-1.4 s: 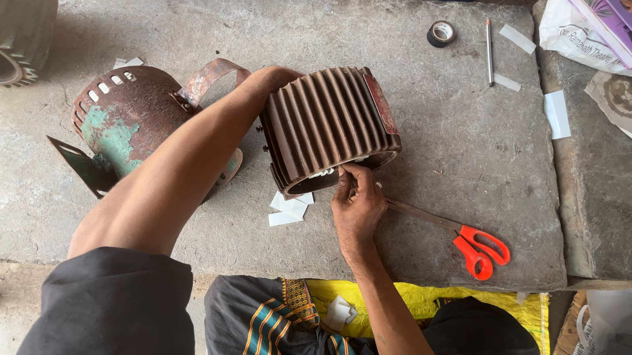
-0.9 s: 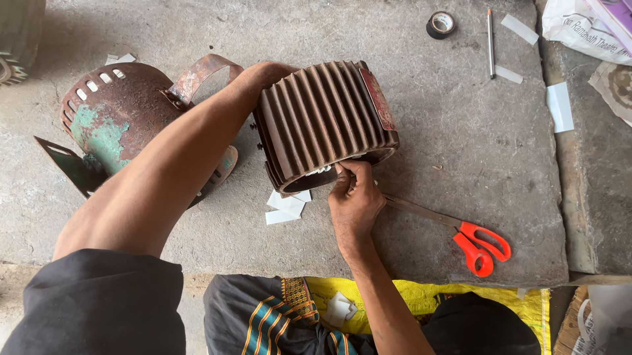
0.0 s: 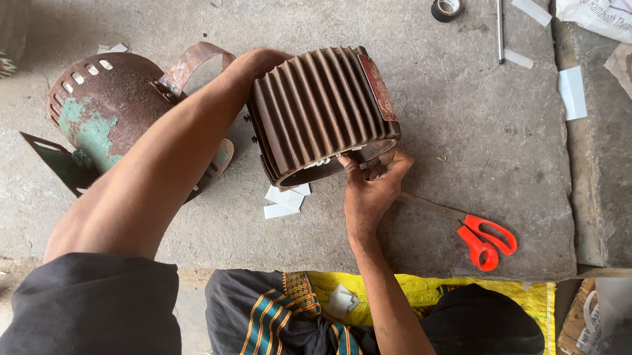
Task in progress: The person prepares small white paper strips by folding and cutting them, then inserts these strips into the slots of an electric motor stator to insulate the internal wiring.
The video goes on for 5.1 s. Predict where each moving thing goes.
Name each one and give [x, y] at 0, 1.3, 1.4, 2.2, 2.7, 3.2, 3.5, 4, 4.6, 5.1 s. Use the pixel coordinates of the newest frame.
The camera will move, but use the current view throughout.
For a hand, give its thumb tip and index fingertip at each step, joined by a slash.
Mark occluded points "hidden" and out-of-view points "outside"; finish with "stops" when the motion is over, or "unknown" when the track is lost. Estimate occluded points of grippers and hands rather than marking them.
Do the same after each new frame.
ribbed brown motor stator: [323, 115] [343, 134] [344, 135] [320, 181] [320, 157] [307, 134] [297, 121] [292, 123] [314, 153] [404, 194]
folded white paper strip: [341, 155] [394, 140] [396, 141] hidden hidden hidden hidden hidden hidden [326, 171]
flat white paper strip: [281, 210] [281, 210] [281, 210] [302, 241] [327, 269] [342, 281] [333, 273] [324, 285] [388, 269] [388, 269]
flat white paper strip: [284, 197] [284, 197] [284, 197] [315, 215] [338, 239] [353, 257] [353, 257] [345, 267] [400, 236] [379, 222]
flat white paper strip: [300, 189] [300, 189] [300, 189] [311, 217] [332, 249] hidden hidden hidden hidden [419, 278]
left hand: [314, 45]/[319, 36] [330, 71]/[333, 55] [328, 78]/[331, 60] [331, 281]/[307, 225] [314, 278]/[324, 257] [319, 280]/[330, 259] [316, 274]/[325, 255] [312, 277]/[317, 257] [384, 318]/[391, 257] [256, 332]/[259, 319]
right hand: [341, 156]/[375, 154] [370, 127]/[383, 120] [380, 127]/[385, 118] [294, 179]/[329, 129] [296, 159]/[328, 107] [305, 124]/[335, 70] [339, 147]/[352, 91] [331, 145]/[350, 92] [316, 159]/[343, 88] [370, 288]/[398, 245]

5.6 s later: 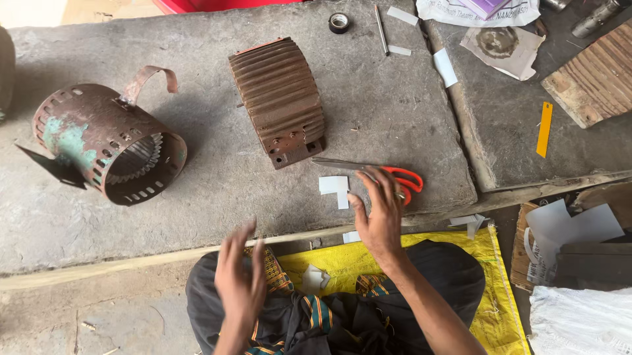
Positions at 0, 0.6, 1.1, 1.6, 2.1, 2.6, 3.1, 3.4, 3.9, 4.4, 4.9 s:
ribbed brown motor stator: [278, 101] [282, 104] [253, 130] [260, 123] [261, 123] [257, 131] [253, 130] stops
folded white paper strip: [240, 105] hidden hidden hidden [291, 143] [297, 134] [289, 131] hidden hidden hidden hidden
left hand: [258, 242]/[251, 224] [272, 125]/[261, 116] [206, 151]/[203, 134] [242, 175]/[183, 126] [199, 127]/[208, 116] [218, 134]/[218, 122] [212, 143]/[221, 129] [210, 147]/[220, 135] [209, 152]/[217, 136] stops
right hand: [348, 194]/[361, 169] [318, 134]/[329, 117] [256, 217]/[275, 178] [269, 201]/[266, 181] [286, 154]/[289, 148] [292, 150]/[294, 145] [288, 153]/[289, 148] [288, 150]/[289, 145] [288, 155]/[286, 145] [287, 148]/[287, 147] [285, 148]/[288, 146]

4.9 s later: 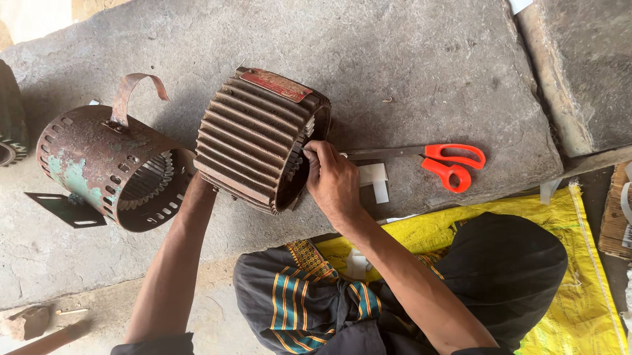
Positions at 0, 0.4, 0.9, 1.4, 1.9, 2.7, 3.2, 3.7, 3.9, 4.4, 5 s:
left hand: [225, 151]/[231, 133] [226, 151]/[233, 136] [226, 154]/[234, 137] [222, 152]/[230, 132] [223, 150]/[231, 132] [224, 148]/[230, 131] [220, 150]/[228, 135] [224, 147]/[233, 130] [223, 147]/[232, 129] [219, 145]/[229, 127] [222, 133]/[231, 124]
right hand: [308, 151]/[311, 148] [314, 157]/[309, 151] [312, 157]/[308, 151] [322, 155]/[313, 148] [311, 151]/[313, 149] [310, 150]/[311, 148] [312, 150]/[314, 151] [313, 181]/[305, 147] [320, 189]/[306, 151] [323, 176]/[321, 142] [326, 178]/[324, 153]

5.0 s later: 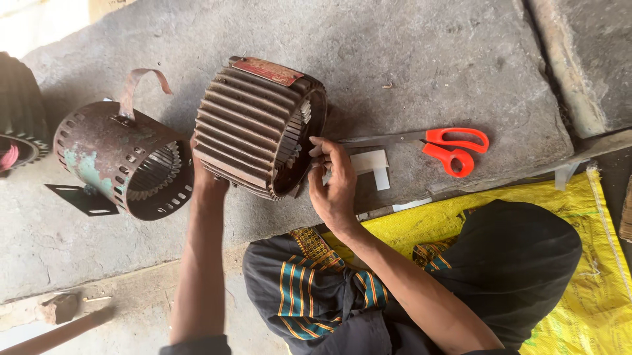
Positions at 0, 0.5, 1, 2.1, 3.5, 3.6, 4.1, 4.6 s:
ribbed brown motor stator: [259, 127] [262, 128] [270, 129] [235, 186] stops
folded white paper strip: hidden hidden hidden [349, 312] outside outside outside outside
left hand: [217, 126]/[226, 117] [215, 123]/[228, 121] [245, 135]/[249, 123] [343, 324]/[342, 311] outside/[383, 354] outside/[383, 353] outside/[379, 341] outside/[380, 352]
right hand: [317, 166]/[312, 140] [320, 168]/[312, 146] [315, 170]/[306, 150] [356, 311]/[355, 297] outside outside [388, 348]/[390, 339] outside

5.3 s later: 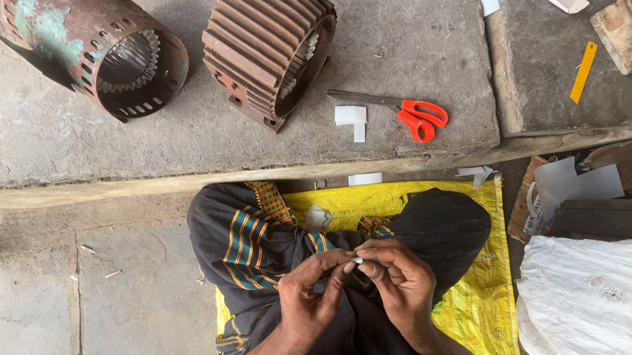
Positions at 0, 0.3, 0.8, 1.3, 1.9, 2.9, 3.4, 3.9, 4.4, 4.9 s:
folded white paper strip: [357, 260] [358, 260] [360, 263] [361, 264] [359, 265] [361, 268] [361, 271] [357, 277] [362, 275] [357, 280]
left hand: [348, 266]/[347, 256] [350, 267]/[349, 258] [350, 266]/[349, 262] [350, 267]/[350, 262] [351, 270]/[353, 260] [353, 270]/[353, 267] [355, 272]/[354, 267] [353, 272]/[357, 267] [360, 280]/[356, 271] [350, 271]/[352, 271]
right hand: [365, 262]/[363, 253] [365, 263]/[364, 255] [366, 263]/[368, 257] [365, 264]/[366, 257] [364, 268]/[369, 260] [369, 267]/[372, 262] [367, 268]/[370, 264] [371, 267]/[369, 262] [369, 274]/[371, 271] [384, 266]/[368, 268]

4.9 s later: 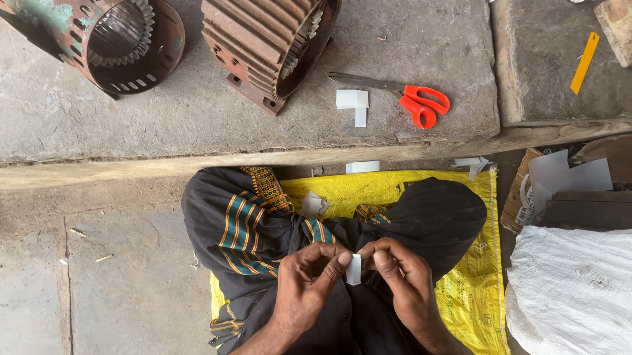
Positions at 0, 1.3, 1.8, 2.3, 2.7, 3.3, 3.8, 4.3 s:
orange-handled scissors: [401, 93] [401, 93] [401, 93] [401, 93] [406, 102] [433, 91] [478, 94] [499, 91]
folded white paper strip: [354, 269] hidden hidden [349, 236] [363, 199] [385, 142] [401, 94] [403, 91]
left hand: [346, 259]/[348, 260] [333, 242]/[332, 240] [337, 241]/[335, 236] [344, 236]/[342, 229] [351, 209]/[356, 200] [379, 135]/[384, 137] [402, 97]/[405, 86] [425, 123]/[413, 95]
right hand: [380, 255]/[364, 257] [345, 250]/[344, 246] [346, 247]/[346, 246] [355, 237]/[354, 236] [387, 135]/[395, 113] [424, 106]/[420, 91] [446, 93]/[444, 87] [445, 93]/[445, 90]

